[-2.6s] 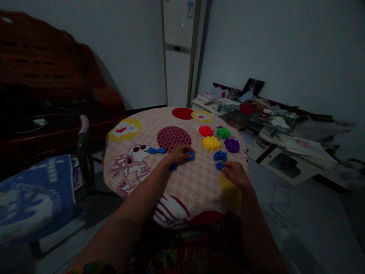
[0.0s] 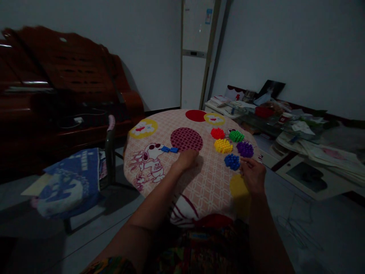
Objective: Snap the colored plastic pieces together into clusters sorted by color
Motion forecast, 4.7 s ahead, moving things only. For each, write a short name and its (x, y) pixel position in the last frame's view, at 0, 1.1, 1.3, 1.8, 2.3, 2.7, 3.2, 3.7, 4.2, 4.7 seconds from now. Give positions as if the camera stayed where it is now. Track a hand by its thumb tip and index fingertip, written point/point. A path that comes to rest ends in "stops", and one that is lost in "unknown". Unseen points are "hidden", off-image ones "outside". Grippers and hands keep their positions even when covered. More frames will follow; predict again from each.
blue plastic piece: (174, 150) (174, 150) (174, 150) (174, 150) (191, 154) (205, 157) (223, 160) (224, 161) hidden hidden
left hand: (196, 164)/(197, 158) (230, 168)/(233, 167) (230, 167)/(234, 164) (223, 163)/(227, 158) (177, 151)/(175, 148) (212, 159)/(212, 158) (222, 166)/(223, 163) (223, 166)/(222, 164) (197, 147)/(196, 144) (169, 151)/(167, 150)

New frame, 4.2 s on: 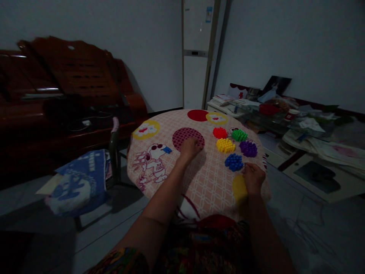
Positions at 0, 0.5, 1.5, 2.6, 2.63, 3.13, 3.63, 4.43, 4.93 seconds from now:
blue plastic piece: (167, 150) (171, 149) (224, 157) hidden hidden hidden hidden hidden hidden
cluster of blue pieces: (234, 162) (234, 162) (234, 162) (226, 150) (224, 150) (203, 159) hidden hidden hidden
cluster of yellow pieces: (226, 145) (226, 145) (226, 145) (219, 140) (219, 139) (202, 134) (201, 133) hidden hidden
cluster of purple pieces: (249, 149) (249, 149) (249, 149) (235, 147) (233, 148) hidden hidden hidden hidden
cluster of red pieces: (220, 133) (220, 133) (220, 133) (220, 133) (220, 133) (210, 128) hidden hidden hidden
left hand: (199, 147)/(198, 144) (171, 152)/(169, 150) (223, 156)/(222, 153) (225, 156)/(226, 147) (221, 155)/(221, 145) (191, 136)/(192, 131) (216, 161)/(216, 152) (198, 143)/(198, 137) (192, 150)/(195, 148)
right hand: (246, 166)/(244, 164) (246, 165)/(243, 164) (246, 165)/(242, 165) (235, 138)/(234, 137) (230, 138)/(230, 137) (210, 129)/(208, 126) unknown

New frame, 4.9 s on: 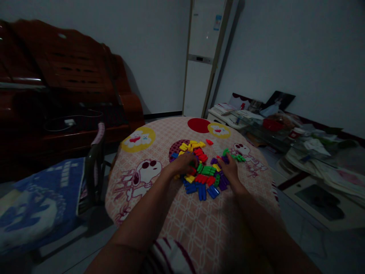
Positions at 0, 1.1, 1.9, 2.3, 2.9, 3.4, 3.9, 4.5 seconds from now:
green plastic piece: hidden hidden hidden hidden hidden hidden (205, 156) (214, 154)
left hand: (193, 171)/(196, 168) (189, 160)/(189, 153) (206, 175)/(208, 171) (186, 152)/(186, 148) (190, 154)/(191, 151) (191, 166)/(197, 162) (176, 148)/(175, 145) (176, 151)/(176, 146)
right hand: (218, 160)/(224, 153) (200, 151)/(199, 147) (198, 143)/(196, 142) (202, 151)/(201, 153) (210, 151)/(207, 150) (211, 151)/(209, 151) (209, 156)/(206, 152) (214, 154)/(214, 149)

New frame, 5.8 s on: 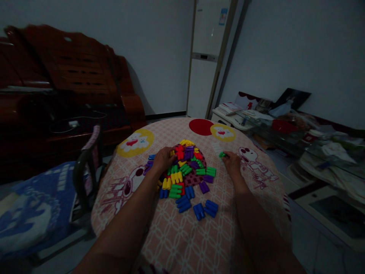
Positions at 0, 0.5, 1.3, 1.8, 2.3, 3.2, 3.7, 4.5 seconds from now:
green plastic piece: (211, 172) (211, 172) (211, 172) (211, 172) (211, 171) (235, 156) (229, 156) hidden
right hand: (223, 158)/(220, 154) (212, 157)/(211, 155) (233, 152)/(231, 153) (230, 152)/(228, 153) (213, 175)/(214, 172) (235, 156)/(235, 158) (232, 159)/(230, 157) (204, 173)/(206, 173)

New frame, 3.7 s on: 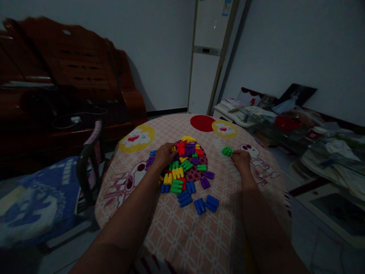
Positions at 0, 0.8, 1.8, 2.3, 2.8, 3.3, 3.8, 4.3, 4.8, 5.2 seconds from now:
green plastic piece: (202, 167) (203, 167) (230, 155) hidden hidden hidden hidden hidden hidden hidden
green plastic piece: hidden hidden (187, 165) (189, 162) (196, 156) (207, 152) (235, 150) hidden hidden hidden
left hand: (176, 151)/(176, 146) (176, 151)/(176, 146) (176, 151)/(176, 144) (191, 166)/(191, 161) (196, 158)/(196, 152) (198, 157)/(199, 151) (178, 146)/(180, 143) (171, 149)/(171, 144) (171, 156)/(174, 150) (174, 166)/(176, 162)
right hand: (233, 155)/(231, 153) (205, 169)/(207, 169) (229, 157)/(232, 158) (233, 154)/(233, 156) (214, 154)/(215, 154) (210, 156)/(207, 153) (236, 151)/(234, 153) (240, 150)/(237, 151) (235, 149)/(232, 151) (232, 149)/(230, 150)

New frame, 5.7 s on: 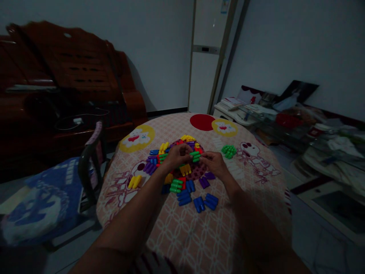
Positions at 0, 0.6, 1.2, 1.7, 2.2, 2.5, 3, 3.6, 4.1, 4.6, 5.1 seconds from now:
green plastic piece: (195, 156) (226, 152) (225, 151) hidden hidden hidden hidden hidden hidden hidden hidden
green plastic piece: (163, 158) (163, 158) (164, 159) (187, 155) (216, 145) (245, 147) (235, 152) hidden hidden hidden hidden
green plastic piece: hidden hidden hidden hidden hidden hidden hidden hidden hidden (205, 159) (237, 152)
left hand: (195, 158)/(191, 154) (162, 152)/(162, 150) (161, 161)/(162, 156) (186, 153)/(182, 152) (192, 149)/(187, 151) (188, 148)/(183, 150) (178, 146)/(175, 147) (194, 158)/(198, 155) (198, 161)/(204, 160) (201, 164)/(208, 163) (178, 161)/(182, 159)
right hand: (199, 158)/(199, 160) (226, 150)/(226, 153) (225, 149)/(226, 151) (198, 159)/(198, 154) (217, 150)/(217, 151) (245, 148)/(244, 151) (239, 150)/(238, 155) (228, 149)/(227, 151) (214, 153)/(212, 153) (210, 159)/(210, 160) (241, 153)/(240, 154)

